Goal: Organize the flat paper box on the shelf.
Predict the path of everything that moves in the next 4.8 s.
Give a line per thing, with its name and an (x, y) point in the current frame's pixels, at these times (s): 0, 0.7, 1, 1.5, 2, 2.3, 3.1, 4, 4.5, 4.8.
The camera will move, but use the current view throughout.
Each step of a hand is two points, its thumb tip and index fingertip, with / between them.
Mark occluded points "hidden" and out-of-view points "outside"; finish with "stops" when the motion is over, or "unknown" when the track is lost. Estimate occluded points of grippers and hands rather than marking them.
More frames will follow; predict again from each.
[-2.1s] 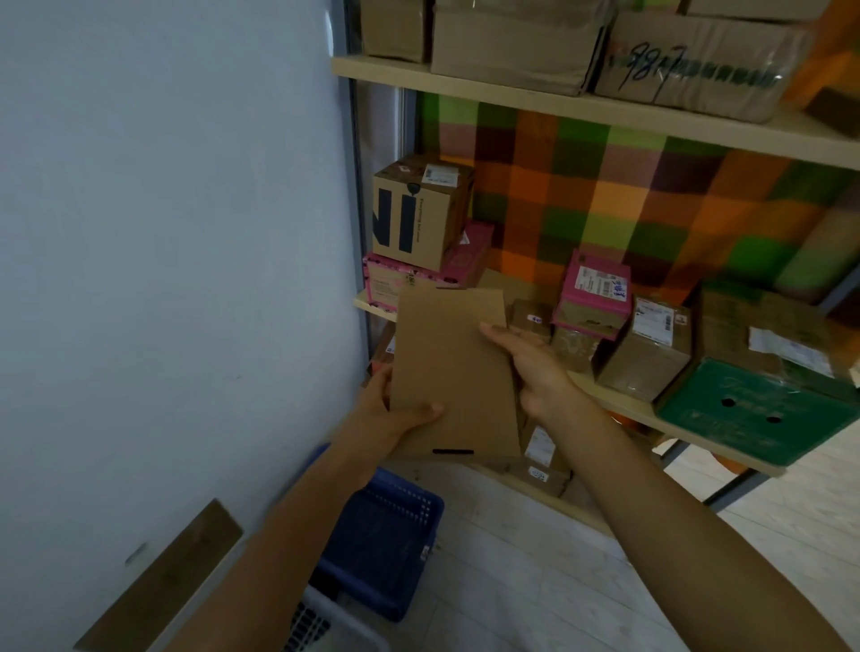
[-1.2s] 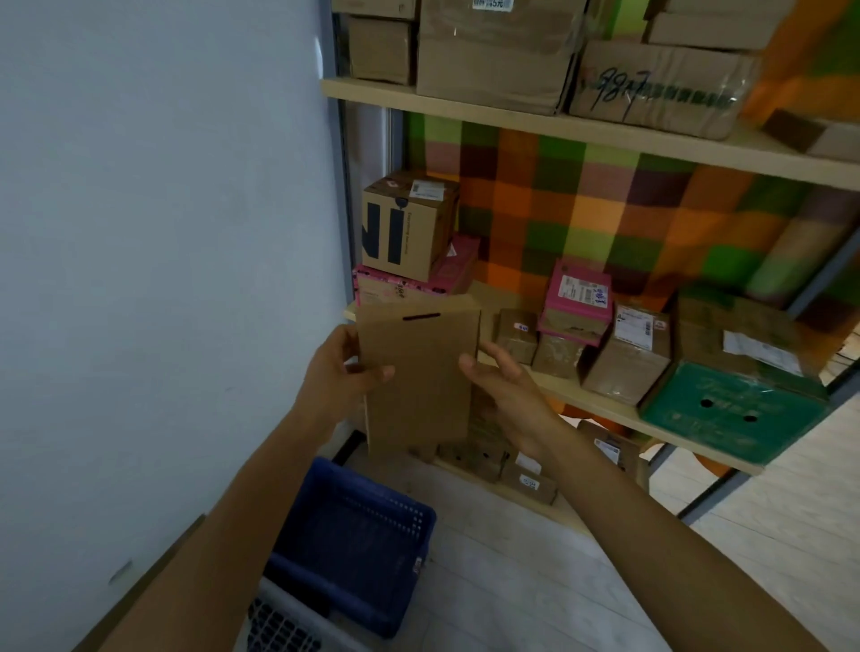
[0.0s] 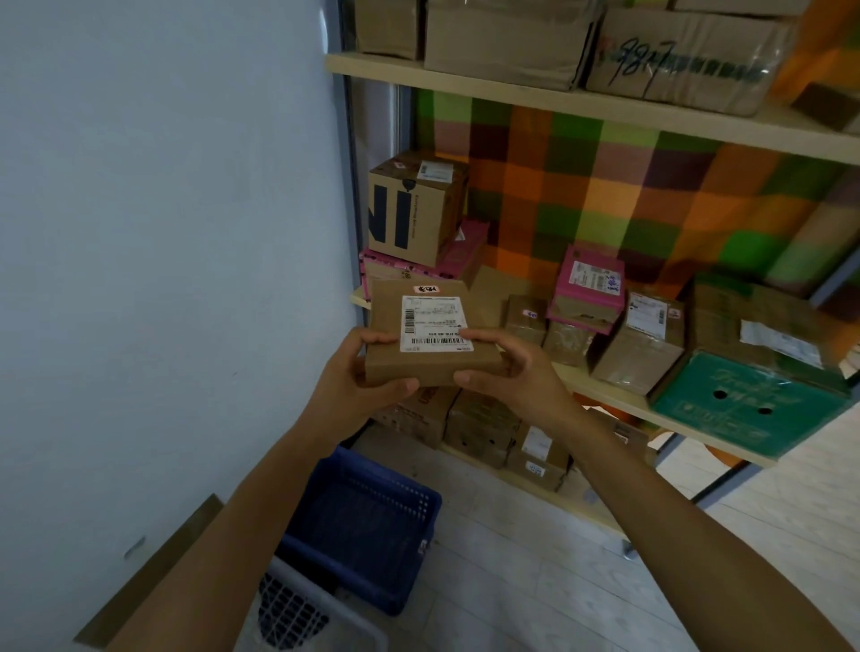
flat brown cardboard box with black-lettered sticker beside its shipping label: (430, 331) (436, 341) (426, 350) (442, 373) (429, 389) (429, 365) (431, 350) (435, 370) stops
left hand: (424, 387)/(397, 342) (388, 324)/(392, 320) (408, 362)/(401, 330) (411, 379)/(408, 341) (384, 320)/(383, 331) (394, 314)/(392, 318) (400, 328)/(418, 335) (377, 281)/(402, 295) (395, 305)/(393, 326) (410, 311)/(391, 296)
right hand: (459, 377)/(460, 331) (470, 404)/(468, 347) (464, 416)/(503, 330) (465, 354)/(468, 325) (451, 354)/(457, 330) (459, 317)/(454, 316) (449, 354)/(451, 329) (454, 379)/(464, 343) (473, 315)/(466, 332) (486, 302)/(478, 317)

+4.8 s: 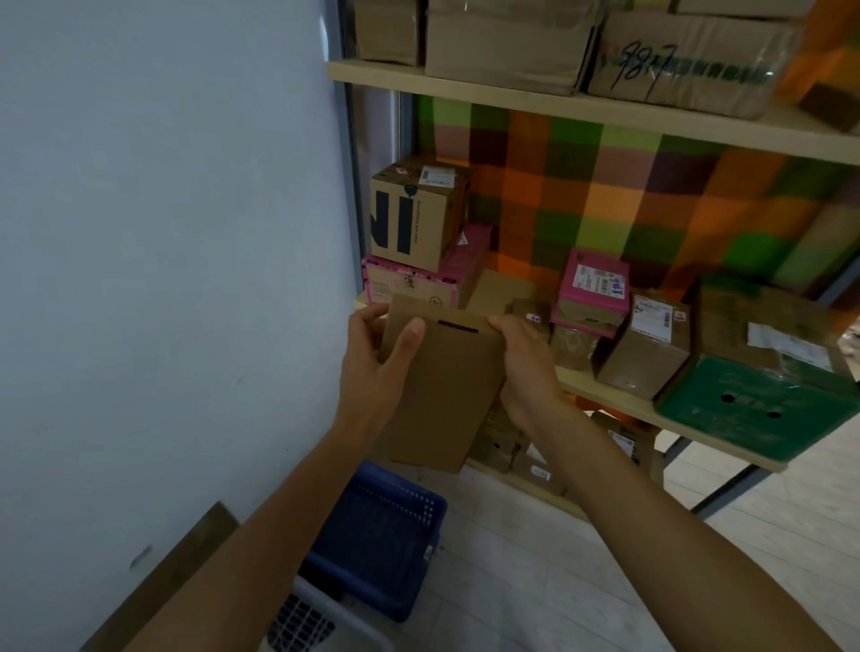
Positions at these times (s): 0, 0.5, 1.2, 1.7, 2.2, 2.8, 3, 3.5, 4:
flat brown cardboard box with black-lettered sticker beside its shipping label: (441, 383) (421, 356) (450, 350) (442, 374) (449, 361) (457, 361) (464, 355) (449, 342) (458, 350)
left hand: (413, 321)/(394, 306) (402, 345)/(414, 348) (419, 370)/(413, 323) (374, 287)/(408, 304) (413, 312)/(414, 315) (420, 357)/(422, 341) (430, 365)/(422, 315) (477, 351)/(423, 320) (461, 367)/(448, 325)
right hand: (489, 311)/(482, 326) (475, 324)/(454, 333) (469, 357)/(489, 326) (470, 404)/(471, 365) (490, 320)/(480, 328) (528, 303)/(491, 307) (496, 324)/(482, 335) (468, 317)/(461, 314) (440, 319)/(433, 320)

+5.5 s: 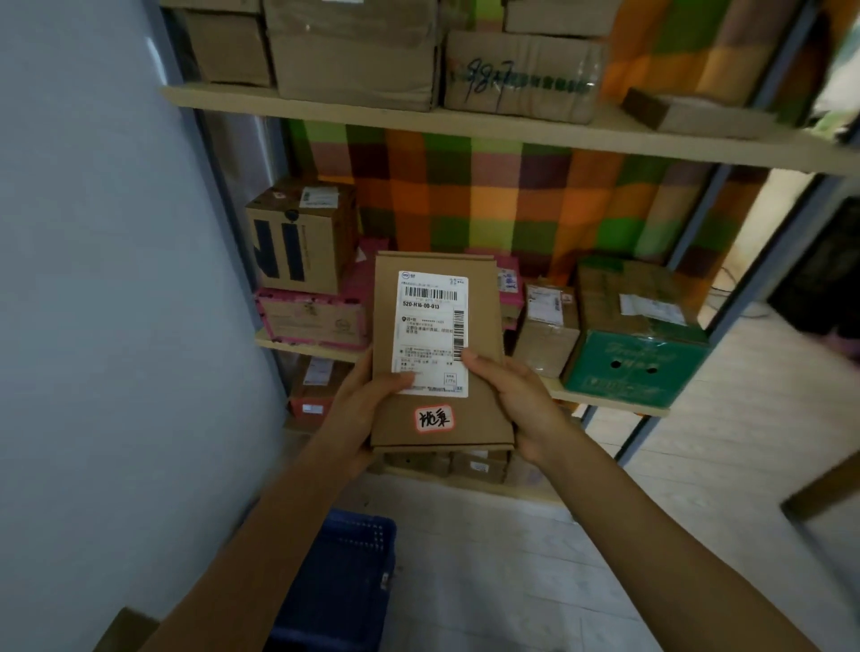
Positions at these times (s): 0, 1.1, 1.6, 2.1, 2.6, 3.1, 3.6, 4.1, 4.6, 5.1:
flat brown cardboard box with black-lettered sticker beside its shipping label: (439, 351) outside outside outside outside outside outside stops
flat brown cardboard box with shipping label and blue-lettered sticker on its end: (699, 114) (699, 114) (699, 114) (699, 114) (699, 114) (699, 114) (699, 114) (699, 114) (696, 114) (725, 86)
left hand: (411, 380)/(405, 341) outside outside outside outside outside outside outside (694, 25)/(690, 79) (709, 76)/(702, 84)
right hand: (454, 357)/(449, 352) (722, 27)/outside outside outside outside outside outside outside (770, 51)/(736, 92) (789, 106)/(813, 61)

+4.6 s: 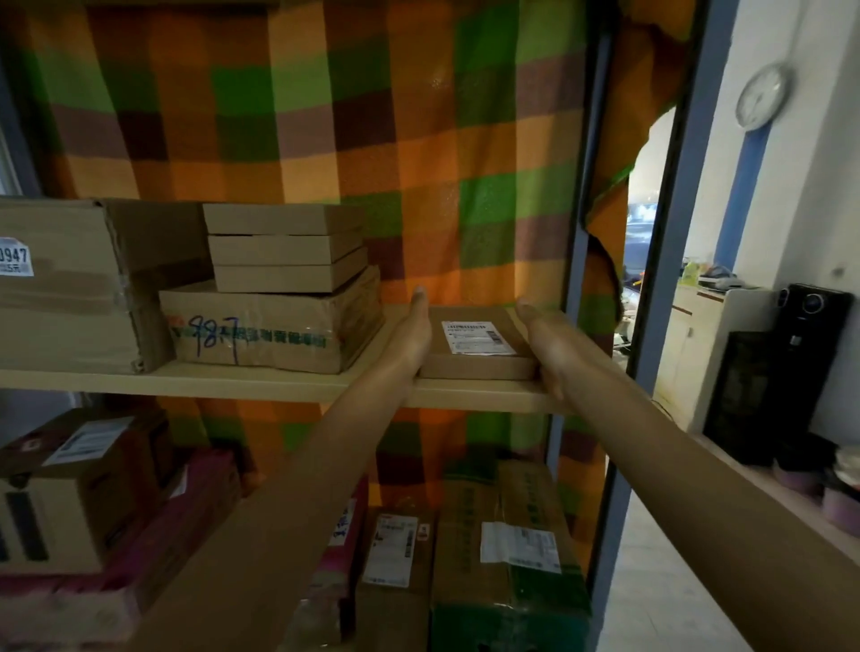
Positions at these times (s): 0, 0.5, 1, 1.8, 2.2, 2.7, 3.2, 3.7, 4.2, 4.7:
flat brown cardboard box with shipping label and blue-lettered sticker on its end: (476, 343) (478, 322) (454, 410) (358, 550) (369, 568) (388, 571) (381, 587) (396, 612) (403, 610) (402, 597)
left hand: (417, 279)/(449, 317) (443, 327)/(441, 334) (406, 462)/(402, 431) (304, 613)/(302, 590) (377, 650)/(336, 579) outside/(383, 597) (356, 638)/(348, 593) outside/(353, 625) outside/(353, 586) outside/(389, 617)
right hand: (513, 293)/(505, 323) (531, 360)/(542, 311) (495, 441)/(491, 427) (348, 612)/(360, 579) (375, 578)/(360, 578) (354, 596)/(352, 590) (379, 598)/(405, 577) (406, 617)/(414, 604) (405, 599)/(409, 587) (376, 571)/(368, 571)

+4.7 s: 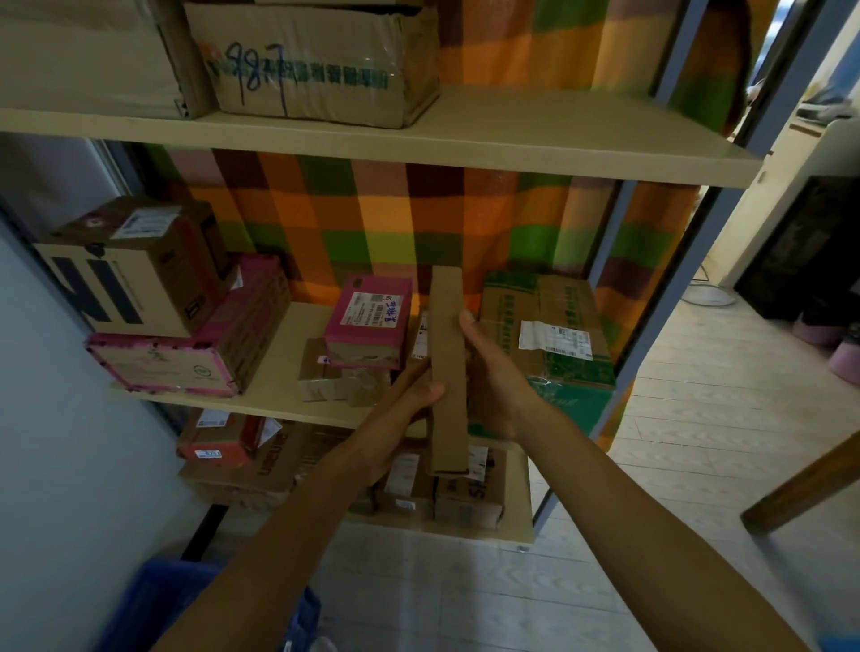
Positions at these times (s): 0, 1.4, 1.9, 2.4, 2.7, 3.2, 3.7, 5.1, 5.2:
flat brown cardboard box with shipping label and blue-lettered sticker on its end: (447, 370) (429, 394) (430, 408) (432, 373) (443, 368) (443, 397) (443, 403) (429, 379) (426, 371)
left hand: (452, 379)/(450, 361) (406, 393)/(405, 378) (377, 343)/(378, 336) (338, 340)/(385, 325) (407, 369)/(418, 359) (416, 381)/(416, 381) (419, 409)/(404, 396) (366, 330)/(397, 336) (369, 326)/(405, 345)
right hand: (448, 311)/(428, 330) (458, 384)/(455, 377) (467, 353)/(462, 345) (481, 329)/(472, 343) (498, 321)/(468, 334) (461, 391)/(471, 372) (460, 385)/(468, 380) (462, 348)/(460, 354) (454, 350)/(457, 357)

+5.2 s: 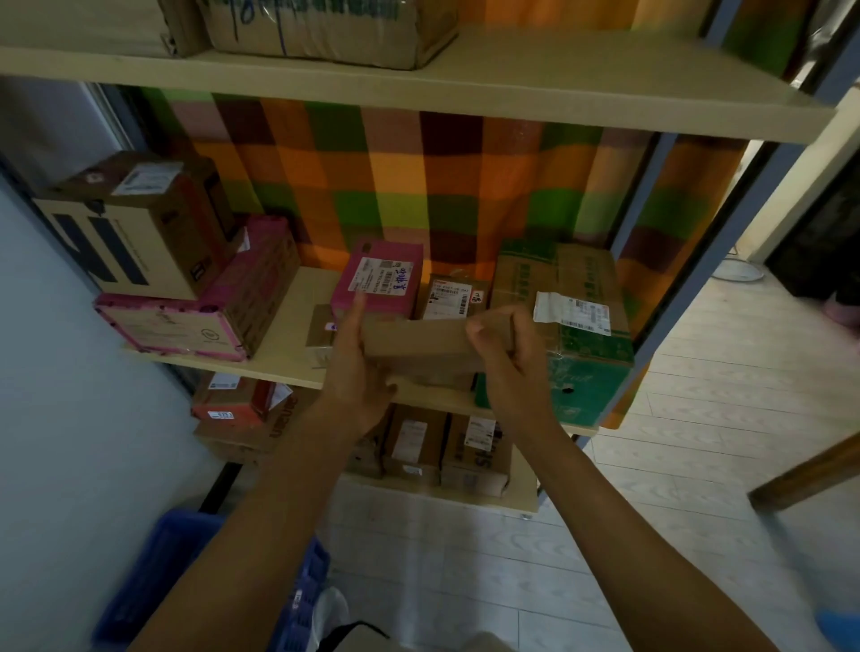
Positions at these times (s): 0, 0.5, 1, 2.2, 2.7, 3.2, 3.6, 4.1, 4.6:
flat brown cardboard box with shipping label and blue-lettered sticker on its end: (433, 343) (461, 336) (445, 359) (445, 384) (456, 374) (440, 359) (443, 347) (444, 336) (488, 333)
left hand: (373, 293)/(411, 315) (419, 356)/(424, 305) (396, 295)/(416, 300) (416, 359)/(422, 358) (422, 377)/(428, 342) (365, 297)/(406, 312) (369, 302)/(378, 296) (379, 292)/(430, 302) (433, 338)/(451, 308)
right hand: (463, 321)/(466, 329) (502, 324)/(507, 312) (469, 387)/(488, 328) (549, 332)/(487, 370) (470, 370)/(479, 362) (456, 389)/(468, 346) (443, 367)/(488, 306) (510, 303)/(480, 317) (524, 340)/(530, 296)

